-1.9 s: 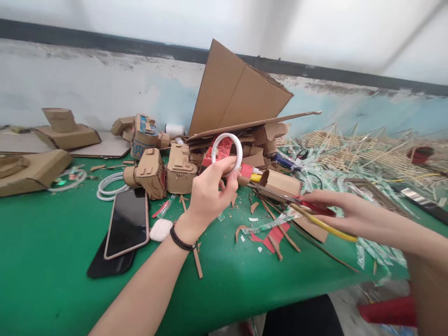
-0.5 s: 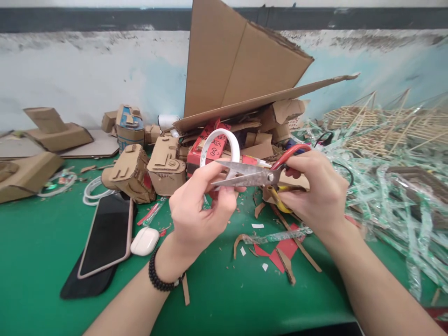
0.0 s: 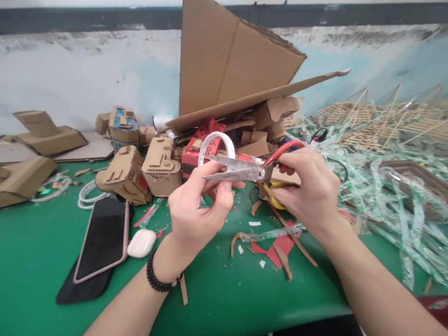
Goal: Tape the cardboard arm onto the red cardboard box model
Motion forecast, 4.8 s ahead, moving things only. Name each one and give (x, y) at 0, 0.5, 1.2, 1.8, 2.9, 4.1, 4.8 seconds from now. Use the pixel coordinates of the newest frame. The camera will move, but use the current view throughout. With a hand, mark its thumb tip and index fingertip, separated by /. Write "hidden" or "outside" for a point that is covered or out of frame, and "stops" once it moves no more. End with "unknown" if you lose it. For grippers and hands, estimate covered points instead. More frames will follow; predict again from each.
white tape roll: (217, 156) (218, 155) (217, 155) (215, 155) (213, 154) (224, 190) (196, 222)
scissors with red and yellow handles: (262, 173) (261, 173) (261, 175) (261, 176) (261, 175) (291, 154) (258, 172)
left hand: (230, 182)/(233, 168) (230, 182)/(230, 168) (228, 181)/(229, 167) (227, 181)/(230, 169) (225, 179)/(226, 160) (210, 217)/(225, 222) (204, 213)/(215, 215)
right hand: (276, 174)/(272, 170) (275, 174)/(270, 170) (270, 174)/(267, 171) (274, 173)/(271, 170) (273, 169)/(273, 171) (294, 160)/(300, 160) (275, 164)/(276, 170)

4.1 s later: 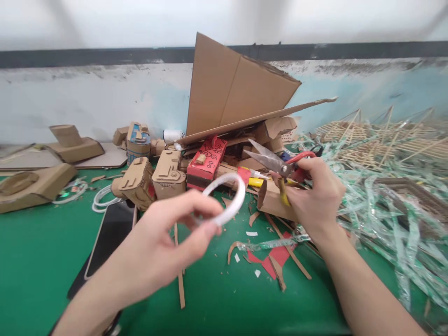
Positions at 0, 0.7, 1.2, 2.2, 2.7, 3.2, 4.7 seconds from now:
white tape roll: (223, 199) (201, 229) stops
scissors with red and yellow handles: (284, 169) (254, 184) (255, 188) (253, 186) (285, 178) (290, 199) (311, 219)
small piece of white tape: hidden hidden hidden hidden (192, 181) (177, 186) (240, 159)
left hand: (210, 220)/(222, 224) (205, 218)/(214, 219) (213, 196)/(222, 195) (208, 195)/(208, 185) (188, 186)/(189, 186) (175, 187)/(175, 190) (227, 165)/(239, 163)
right hand: (287, 174)/(291, 175) (269, 178)/(270, 183) (266, 179)/(266, 190) (263, 178)/(263, 183) (287, 192)/(291, 185) (306, 205)/(300, 198) (266, 156)/(264, 148)

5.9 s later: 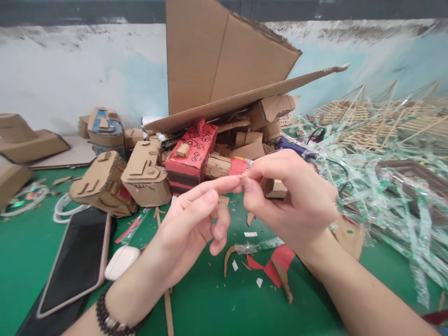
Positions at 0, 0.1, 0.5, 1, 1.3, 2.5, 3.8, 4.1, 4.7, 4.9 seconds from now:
small piece of white tape: (244, 174) (241, 174) (222, 187) (223, 189) (223, 188) (223, 189) (219, 195) hidden hidden hidden
tiny brown cardboard piece: (243, 180) (240, 180) (221, 187) (221, 186) (222, 186) (222, 187) (216, 192) stops
left hand: (226, 192)/(240, 181) (225, 189)/(233, 180) (222, 187)/(216, 185) stops
right hand: (250, 174)/(245, 191) (245, 173)/(246, 185) (221, 184)/(232, 192) (223, 189)/(232, 195) (224, 190)/(232, 195) (221, 188)/(232, 194) (217, 189)/(222, 194) (214, 199)/(221, 195) (213, 198)/(223, 196) (211, 205)/(223, 195)

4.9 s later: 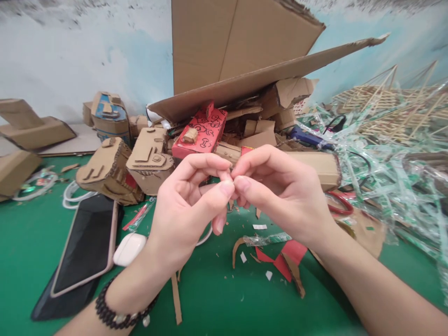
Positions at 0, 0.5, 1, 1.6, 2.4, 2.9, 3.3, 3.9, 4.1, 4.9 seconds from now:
tiny brown cardboard piece: (231, 176) (232, 176) (233, 176) (233, 176) (241, 172) (238, 173) (232, 176) stops
left hand: (234, 183)/(228, 172) (236, 183)/(229, 172) (238, 182)/(230, 171) (247, 184)/(230, 171) (235, 173)/(226, 174) (240, 174)/(234, 178) (232, 180)/(227, 181) (230, 179)/(226, 183) (232, 178)/(225, 181) (238, 182)/(221, 172)
right hand: (224, 193)/(236, 183) (230, 180)/(238, 181) (229, 192)/(239, 182) (239, 184)/(237, 186) (237, 171)/(250, 180) (241, 175)/(240, 181) (238, 176)/(232, 183) (232, 172)/(238, 182) (233, 168)/(238, 180) (239, 176)/(241, 183)

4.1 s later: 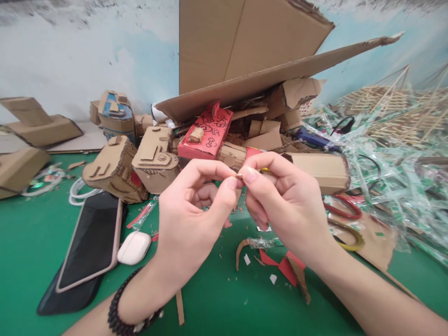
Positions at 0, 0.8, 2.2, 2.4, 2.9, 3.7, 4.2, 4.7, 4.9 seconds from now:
left hand: (239, 178)/(232, 181) (244, 182)/(227, 172) (244, 188)/(228, 174) (243, 189)/(228, 176) (237, 185)/(228, 174) (243, 185)/(229, 174) (245, 183)/(232, 175) (246, 186)/(230, 175) (247, 186)/(228, 175)
right hand: (241, 168)/(245, 180) (246, 177)/(247, 183) (244, 180)/(240, 185) (242, 182)/(239, 187) (238, 177)/(238, 180) (235, 175)/(240, 180) (257, 179)/(253, 177) (246, 191)/(234, 194) (245, 192)/(229, 196)

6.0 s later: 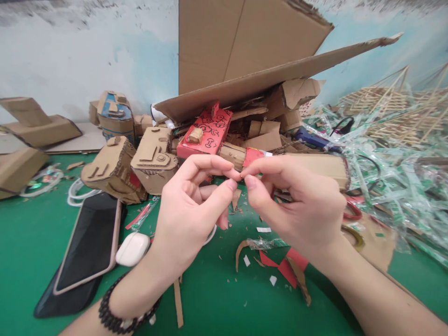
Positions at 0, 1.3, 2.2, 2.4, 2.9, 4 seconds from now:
left hand: (239, 178)/(228, 172) (247, 177)/(236, 176) (252, 189)/(242, 181) (253, 192)/(241, 180) (232, 170)/(223, 186) (238, 174)/(253, 172)
right hand: (251, 179)/(244, 182) (246, 170)/(249, 180) (247, 172)/(246, 174) (247, 173)/(245, 175) (250, 172)/(251, 176) (255, 176)/(249, 178)

